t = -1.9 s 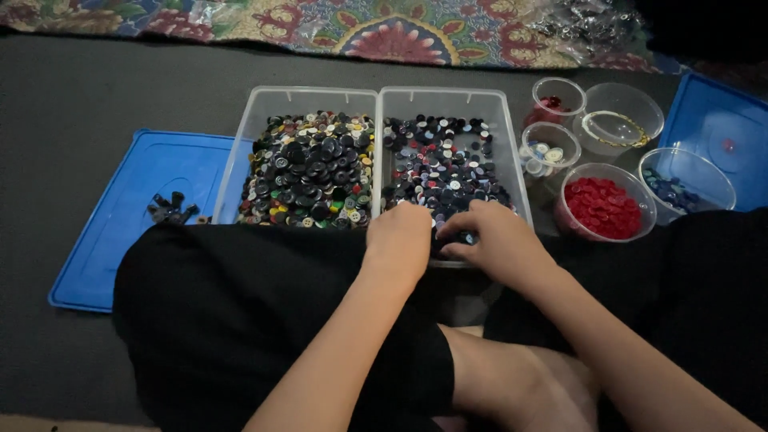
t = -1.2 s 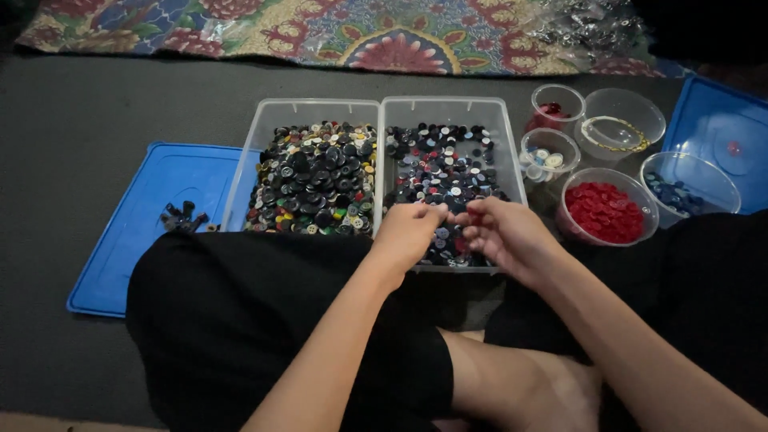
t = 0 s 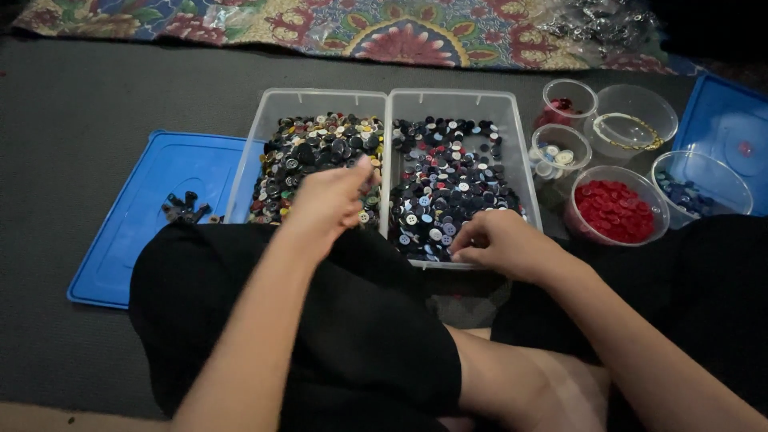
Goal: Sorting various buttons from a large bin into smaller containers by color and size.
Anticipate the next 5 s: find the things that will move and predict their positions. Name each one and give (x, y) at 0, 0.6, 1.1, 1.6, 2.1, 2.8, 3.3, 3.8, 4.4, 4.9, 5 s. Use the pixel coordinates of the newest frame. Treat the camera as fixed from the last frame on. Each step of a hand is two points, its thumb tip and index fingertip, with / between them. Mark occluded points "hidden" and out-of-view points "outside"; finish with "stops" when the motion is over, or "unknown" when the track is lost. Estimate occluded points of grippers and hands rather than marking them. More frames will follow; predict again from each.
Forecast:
left hand: (370, 154)/(374, 177) (431, 248)/(427, 233) (406, 217)/(411, 219) (400, 234)/(390, 224) (409, 197)/(402, 209) (391, 222)/(393, 220) (434, 210)/(428, 207) (433, 175)/(433, 182) (425, 218)/(426, 221) (423, 216)/(425, 221) (423, 208)/(425, 213)
right hand: (463, 258)/(458, 253) (471, 250)/(463, 246) (475, 296)/(476, 301) (474, 300)/(447, 277) (470, 244)/(478, 259) (464, 229)/(466, 225) (461, 236)/(457, 225) (466, 199)/(464, 207) (485, 175)/(477, 185) (438, 201)/(431, 192) (436, 202)/(433, 194)

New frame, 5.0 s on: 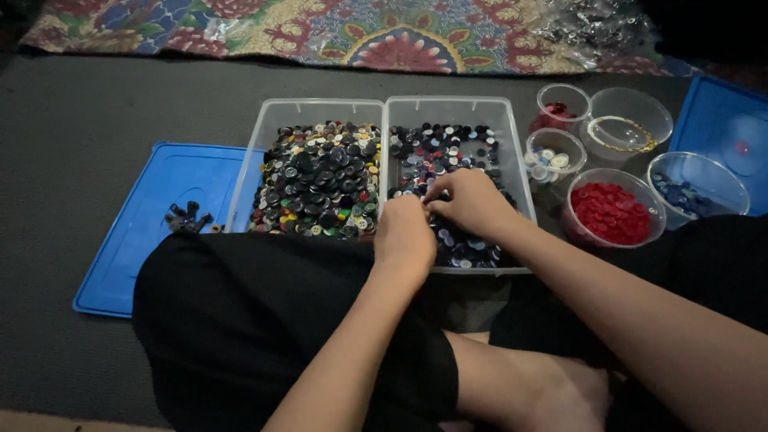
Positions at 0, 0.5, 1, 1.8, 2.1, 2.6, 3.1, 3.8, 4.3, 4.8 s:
left hand: (420, 217)/(422, 221) (407, 186)/(419, 198) (457, 231)/(455, 229) (428, 233)/(436, 225) (434, 226)/(443, 225) (503, 226)/(510, 222) (481, 214)/(481, 222) (467, 210)/(459, 250) (451, 198)/(459, 239) (444, 191)/(458, 211)
right hand: (432, 211)/(430, 202) (466, 182)/(462, 190) (464, 219)/(464, 228) (454, 240)/(455, 237) (471, 199)/(462, 199) (544, 176)/(547, 197) (526, 191)/(526, 201) (516, 214)/(510, 210) (515, 212)/(511, 209) (508, 212)/(509, 209)

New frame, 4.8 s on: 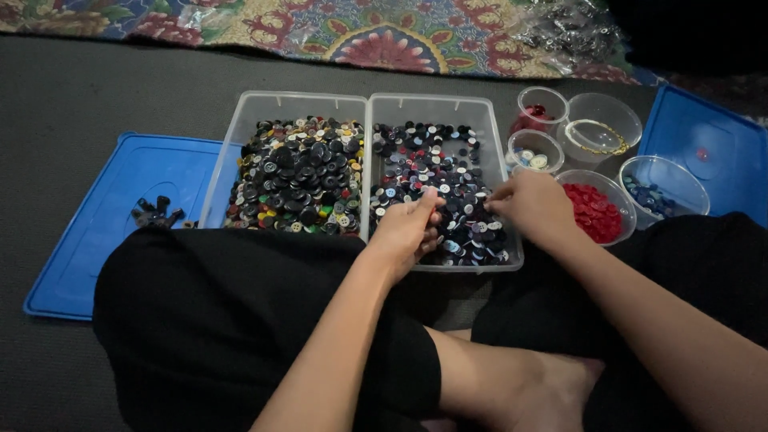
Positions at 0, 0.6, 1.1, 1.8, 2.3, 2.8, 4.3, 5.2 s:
left hand: (432, 184)/(445, 205) (431, 182)/(453, 192) (461, 224)/(467, 225) (437, 240)/(467, 230) (447, 232)/(450, 229) (477, 209)/(477, 215) (461, 221)/(458, 221) (451, 226)/(451, 224)
right hand: (493, 207)/(494, 204) (530, 160)/(529, 182) (508, 171)/(496, 185) (482, 230)/(476, 223) (467, 227)/(474, 223) (529, 156)/(538, 184) (503, 255)/(506, 262) (493, 248)/(491, 245)

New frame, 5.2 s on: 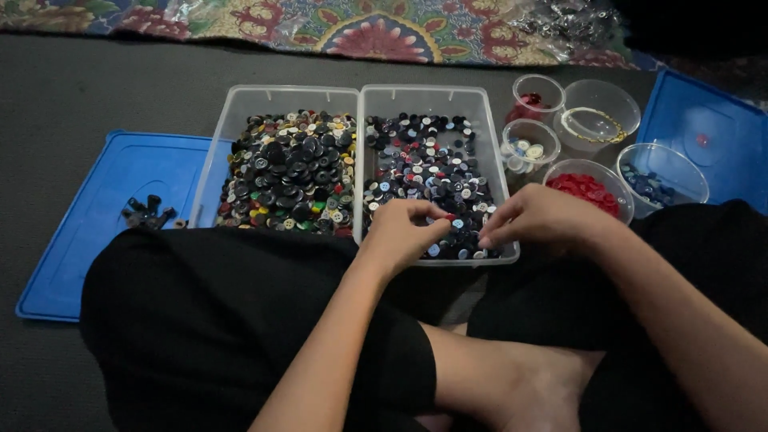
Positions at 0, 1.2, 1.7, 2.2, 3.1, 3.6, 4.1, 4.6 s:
left hand: (446, 224)/(446, 222) (449, 215)/(445, 216) (441, 200)/(441, 210) (397, 169)/(401, 193) (446, 220)/(448, 223) (416, 180)/(424, 193) (375, 168)/(394, 168) (412, 179)/(416, 181)
right hand: (489, 246)/(487, 243) (496, 236)/(507, 229) (494, 257)/(486, 252) (468, 248)/(473, 252) (469, 256)/(481, 252) (476, 198)/(478, 201) (482, 196)/(488, 190) (495, 160)/(498, 169)

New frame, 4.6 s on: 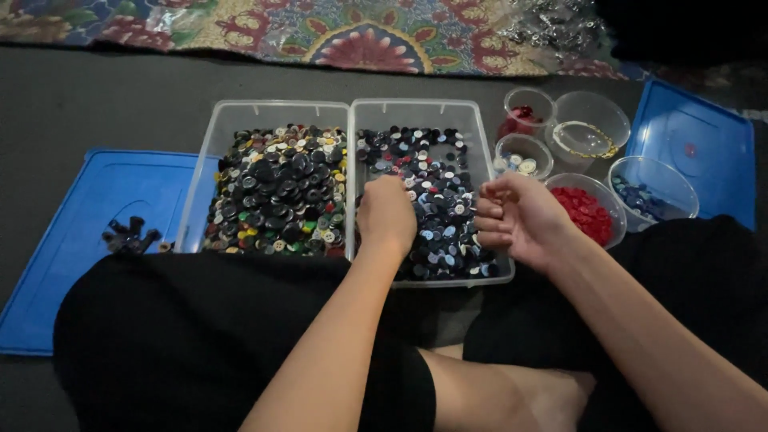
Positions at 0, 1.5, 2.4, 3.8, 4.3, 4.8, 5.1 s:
handful of mixed dark buttons: hidden hidden hidden (430, 163) (447, 227) hidden hidden
left hand: (401, 196)/(405, 198) (486, 158)/(495, 182) (406, 199)/(374, 188) (397, 114)/(408, 117) (393, 174)/(419, 176) (390, 201)/(414, 190) (394, 224)/(410, 197)
right hand: (485, 181)/(489, 190) (482, 184)/(477, 194) (591, 193)/(589, 188) (461, 120)/(433, 113) (507, 173)/(473, 180) (522, 194)/(495, 206) (486, 214)/(480, 198)

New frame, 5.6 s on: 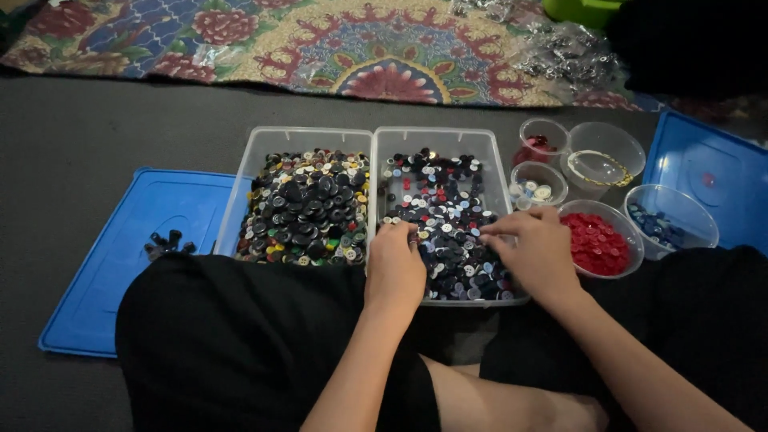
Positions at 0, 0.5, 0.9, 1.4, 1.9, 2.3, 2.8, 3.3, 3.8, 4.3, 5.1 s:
left hand: (409, 244)/(416, 233) (440, 266)/(436, 256) (427, 258)/(426, 255) (424, 251)/(423, 254) (424, 235)/(414, 223) (428, 290)/(427, 278) (429, 289)/(434, 284) (445, 258)/(441, 252) (401, 229)/(419, 231) (395, 248)/(402, 248) (381, 258)/(389, 257)
right hand: (488, 241)/(489, 235) (471, 264)/(461, 258) (484, 269)/(477, 264) (471, 272)/(466, 267) (484, 261)/(485, 253) (496, 229)/(498, 239) (485, 223)/(485, 236) (471, 249)/(464, 237) (543, 201)/(531, 210) (547, 227)/(539, 245) (516, 221)/(506, 235)

